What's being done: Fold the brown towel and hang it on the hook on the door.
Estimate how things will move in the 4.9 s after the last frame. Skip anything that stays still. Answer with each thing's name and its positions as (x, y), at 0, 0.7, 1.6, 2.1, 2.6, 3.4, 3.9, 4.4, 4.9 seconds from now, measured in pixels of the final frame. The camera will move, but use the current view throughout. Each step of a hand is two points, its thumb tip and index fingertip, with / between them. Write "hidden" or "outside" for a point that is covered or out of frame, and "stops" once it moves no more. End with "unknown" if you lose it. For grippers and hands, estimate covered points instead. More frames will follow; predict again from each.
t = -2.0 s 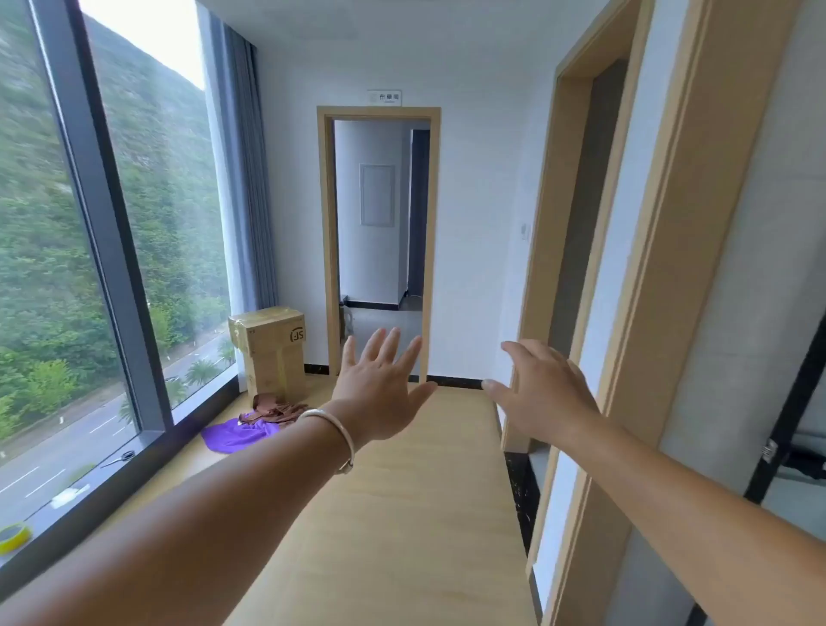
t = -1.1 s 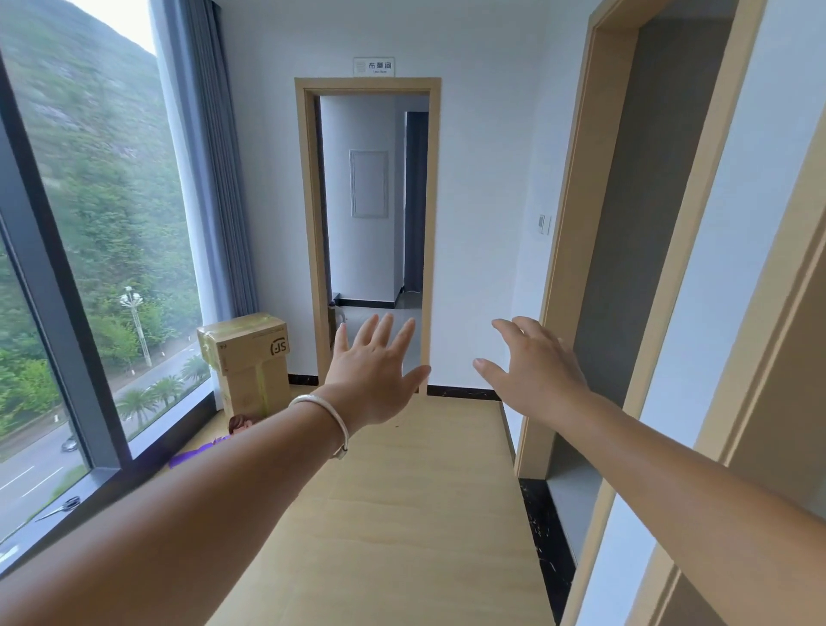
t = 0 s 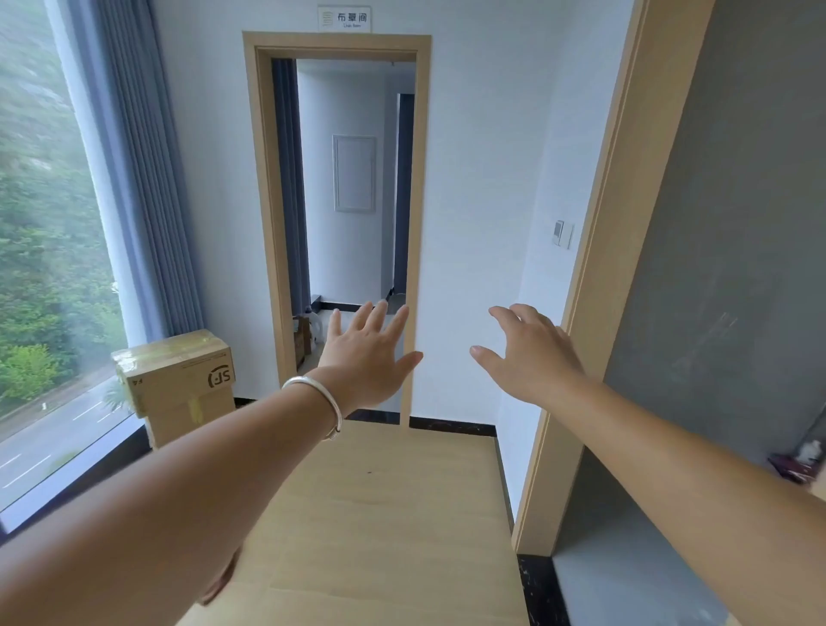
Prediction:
brown towel: (199, 516) (199, 516) (199, 516) (199, 516) (199, 516) (199, 516) (199, 516) (199, 516) (211, 531)
left hand: (420, 349)/(407, 300) (430, 293)/(420, 266) (415, 254)/(408, 238) (323, 252)/(311, 239) (221, 284)/(199, 275) (198, 422)/(174, 429) (210, 535)/(190, 550) (182, 572)/(159, 578) (182, 558)/(174, 559)
right hand: (475, 342)/(494, 306) (463, 289)/(473, 269) (436, 252)/(442, 239) (344, 247)/(345, 235) (244, 271)/(236, 260) (208, 394)/(191, 391) (211, 498)/(193, 501) (178, 556)/(153, 563) (171, 530)/(173, 527)

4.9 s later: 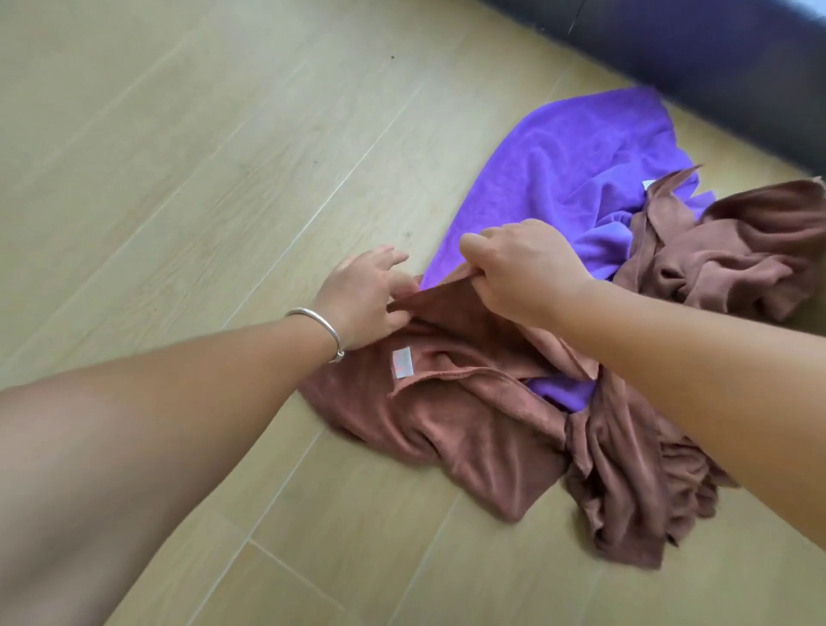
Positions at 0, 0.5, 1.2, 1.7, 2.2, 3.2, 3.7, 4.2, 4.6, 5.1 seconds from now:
brown towel: (452, 394) (381, 158) outside outside outside outside outside hidden hidden hidden
left hand: (407, 309)/(416, 289) outside unknown

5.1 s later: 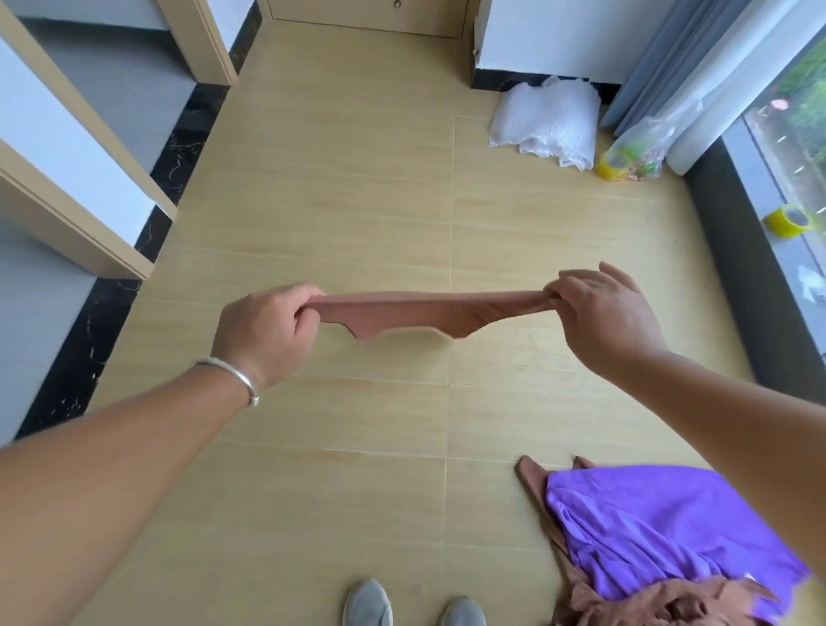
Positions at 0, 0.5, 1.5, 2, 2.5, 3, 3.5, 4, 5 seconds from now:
brown towel: (419, 312) (418, 441) (407, 448) (401, 399) (402, 403) (405, 412) (409, 354) hidden hidden
left hand: (304, 306)/(322, 295) (320, 556)/(328, 537) (368, 418)/(368, 398) (384, 407)/(379, 381) (364, 457)/(362, 437) (349, 433)/(350, 410) (245, 294)/(268, 250) unknown
right hand: (560, 298)/(548, 299) (517, 528)/(521, 519) (440, 407)/(438, 389) (426, 392)/(426, 371) (444, 455)/(439, 431) (459, 423)/(458, 406) (562, 271)/(540, 244) unknown

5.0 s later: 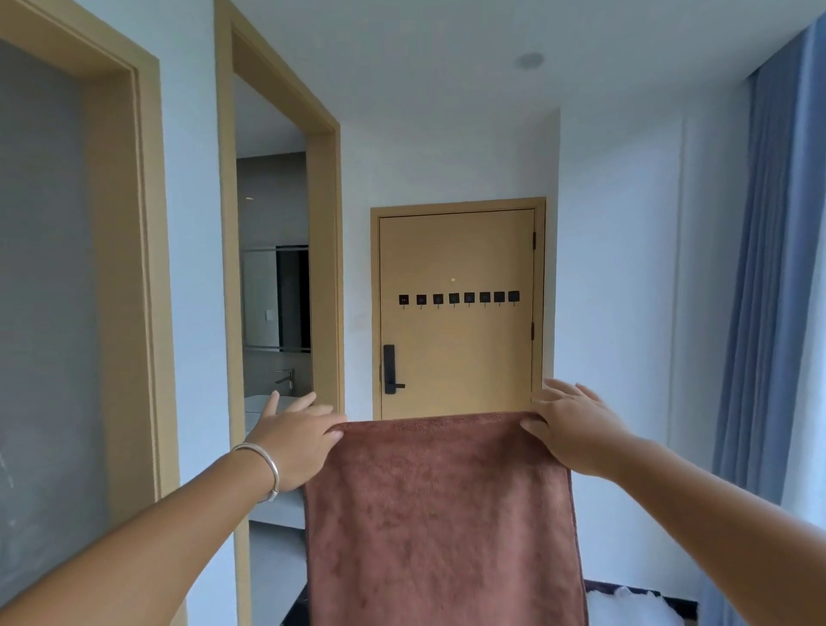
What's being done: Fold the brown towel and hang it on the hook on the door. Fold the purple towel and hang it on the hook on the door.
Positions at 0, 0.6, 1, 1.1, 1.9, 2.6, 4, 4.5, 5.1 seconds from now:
brown towel: (443, 529) (444, 418) (419, 388) (411, 377) (394, 359) (396, 342) (398, 319) (399, 325) (399, 326)
left hand: (336, 423)/(348, 412) (373, 374)/(379, 368) (371, 353)/(376, 350) (366, 346)/(371, 343) (362, 337)/(365, 334) (374, 324)/(377, 322) (382, 306)/(390, 302) (393, 322)/(399, 320) (405, 305)/(409, 299)
right hand: (521, 413)/(518, 412) (486, 366)/(484, 368) (458, 350)/(458, 351) (448, 341)/(450, 342) (422, 333)/(423, 337) (421, 325)/(423, 328) (414, 304)/(410, 301) (408, 321)/(408, 318) (421, 313)/(419, 309)

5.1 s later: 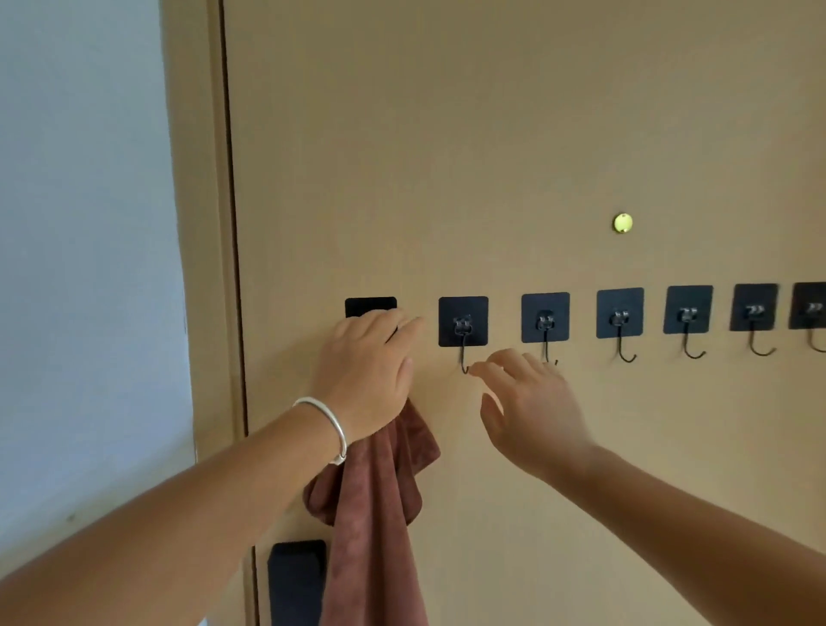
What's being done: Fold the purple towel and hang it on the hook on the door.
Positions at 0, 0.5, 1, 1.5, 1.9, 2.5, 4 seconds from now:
left hand: (401, 358)/(416, 322) (701, 447)/(714, 388) unknown
right hand: (489, 400)/(474, 375) outside unknown

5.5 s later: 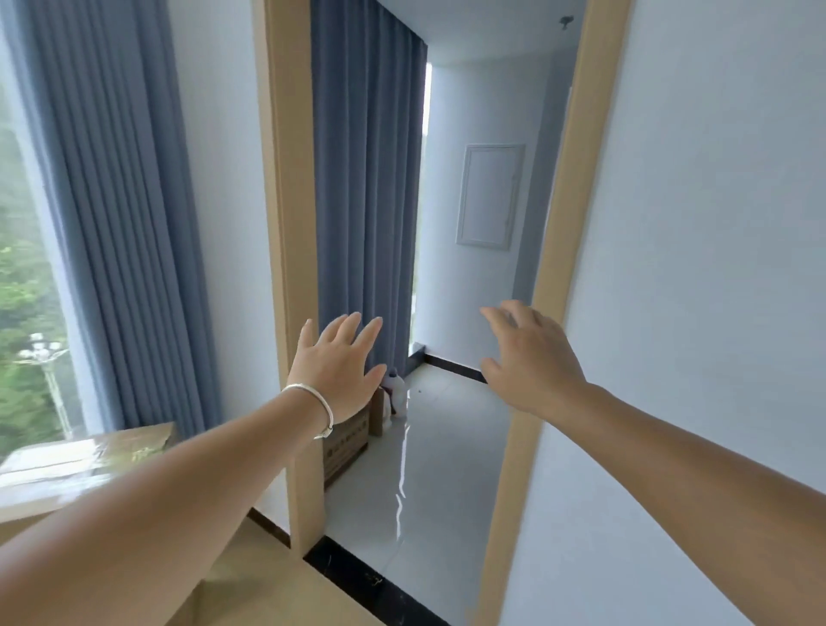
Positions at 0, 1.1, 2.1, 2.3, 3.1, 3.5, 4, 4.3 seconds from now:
left hand: (387, 360)/(378, 313) outside outside outside outside outside outside outside
right hand: (490, 354)/(485, 309) (40, 374)/(26, 342) outside outside outside outside outside outside

